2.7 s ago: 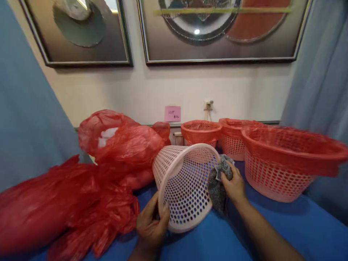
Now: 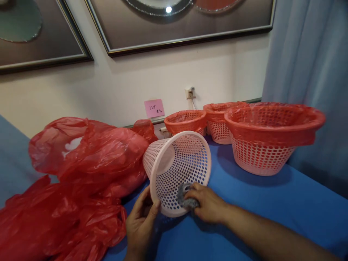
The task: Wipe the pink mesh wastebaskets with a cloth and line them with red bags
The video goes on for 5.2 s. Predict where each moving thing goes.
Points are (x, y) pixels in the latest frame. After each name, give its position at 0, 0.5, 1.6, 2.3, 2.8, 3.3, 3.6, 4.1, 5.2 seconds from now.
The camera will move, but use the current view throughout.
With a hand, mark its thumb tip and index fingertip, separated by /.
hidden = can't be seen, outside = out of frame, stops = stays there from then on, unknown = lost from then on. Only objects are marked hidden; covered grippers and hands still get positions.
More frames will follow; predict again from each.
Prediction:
pale pink mesh wastebasket: (178, 172) (175, 172) (180, 171) (184, 167) (184, 168) (185, 170) (185, 172) (187, 167) (180, 170)
gray cleaning cloth: (188, 197) (191, 208) (213, 195) (204, 211) (207, 190) (216, 184) (202, 207) (204, 205) (210, 205)
left hand: (158, 199)/(151, 187) (180, 221)/(184, 218) (166, 203)/(165, 203) (188, 213)/(193, 213) (176, 204)/(175, 214) unknown
right hand: (196, 205)/(185, 198) (196, 215)/(181, 204) (213, 182)/(202, 171) (205, 207)/(190, 198) (213, 192)/(201, 185) (220, 177)/(209, 168) (207, 207)/(192, 199) (203, 205)/(191, 192) (209, 195)/(197, 191)

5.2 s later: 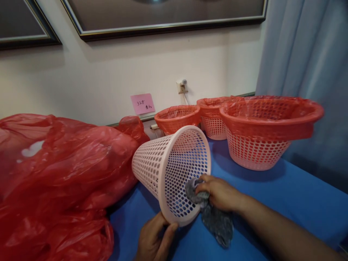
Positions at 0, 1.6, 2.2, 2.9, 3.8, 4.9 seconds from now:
gray cleaning cloth: (208, 207) (211, 188) (212, 197) (194, 208) (214, 203) (202, 189)
left hand: (175, 223)/(178, 228) (169, 212)/(172, 219) (154, 210)/(159, 227) (182, 219)/(185, 224) (150, 212)/(152, 225) (163, 220)/(167, 227)
right hand: (207, 196)/(194, 194) (212, 176)/(201, 173) (210, 184)/(197, 177) (199, 212)/(184, 201) (212, 189)/(197, 181) (210, 192)/(196, 185)

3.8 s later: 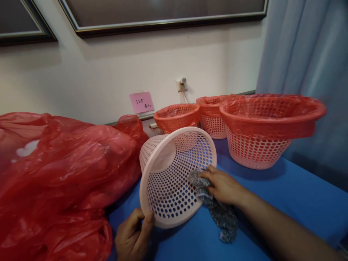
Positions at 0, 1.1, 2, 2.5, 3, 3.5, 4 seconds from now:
gray cleaning cloth: (213, 203) (202, 189) (215, 162) (215, 174) (181, 228) (212, 196) (200, 221)
left hand: (148, 212)/(151, 226) (161, 221)/(165, 228) (176, 230)/(177, 238) (168, 223)/(166, 239) (158, 227)/(164, 236) (160, 224)/(160, 243) (162, 221)/(161, 238)
right hand: (211, 189)/(196, 181) (209, 191)/(195, 185) (222, 162)/(211, 151) (217, 157)/(210, 147) (185, 235)/(168, 230) (211, 178)/(202, 170) (198, 206)/(186, 201)

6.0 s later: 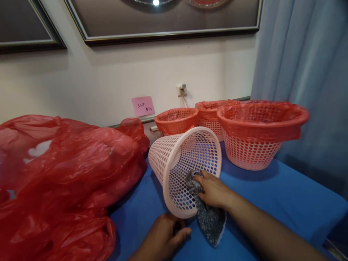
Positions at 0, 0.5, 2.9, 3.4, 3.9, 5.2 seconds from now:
pale pink mesh wastebasket: (186, 170) (176, 174) (181, 178) (185, 176) (186, 174) hidden
gray cleaning cloth: (207, 207) (207, 200) (203, 200) (187, 198) (185, 190) (177, 197)
left hand: (190, 228)/(187, 236) (177, 221)/(176, 232) (154, 209)/(145, 193) (173, 220)/(162, 196) (161, 215)/(153, 206) unknown
right hand: (202, 193)/(193, 181) (203, 184)/(192, 179) (202, 188)/(192, 180) (203, 213)/(183, 206) (200, 206)/(182, 197) (192, 212)/(173, 204)

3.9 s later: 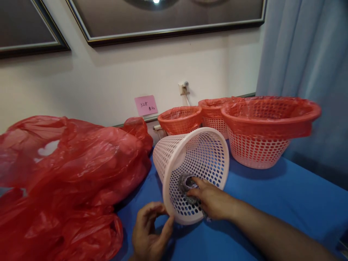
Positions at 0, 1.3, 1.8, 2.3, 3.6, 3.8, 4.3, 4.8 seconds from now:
pale pink mesh wastebasket: (190, 173) hidden (179, 176) (180, 175) (180, 173) (181, 172) (183, 166) (180, 170)
gray cleaning cloth: (189, 188) (182, 195) (199, 168) (204, 166) (197, 207) (197, 203) stops
right hand: (205, 204)/(186, 195) (197, 210)/(178, 202) (209, 178)/(198, 174) (211, 176)/(201, 169) (203, 209)/(186, 199) (201, 207)/(186, 194) (199, 207)/(188, 188) (197, 214)/(186, 191)

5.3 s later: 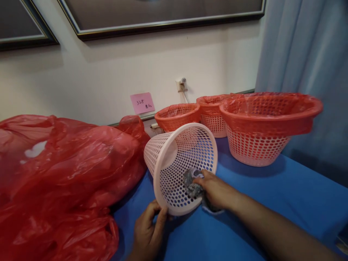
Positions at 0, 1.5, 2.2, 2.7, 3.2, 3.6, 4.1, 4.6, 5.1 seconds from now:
gray cleaning cloth: hidden (191, 203) (189, 190) (189, 204) (200, 171) (191, 204) (197, 185) (197, 179) (192, 202)
left hand: (167, 208)/(169, 216) (186, 218)/(193, 213) (163, 207)/(166, 219) (176, 209)/(173, 208) (163, 205)/(158, 207) (159, 205)/(154, 207) (178, 209)/(177, 207) (167, 212)/(172, 213) (160, 210)/(163, 216)

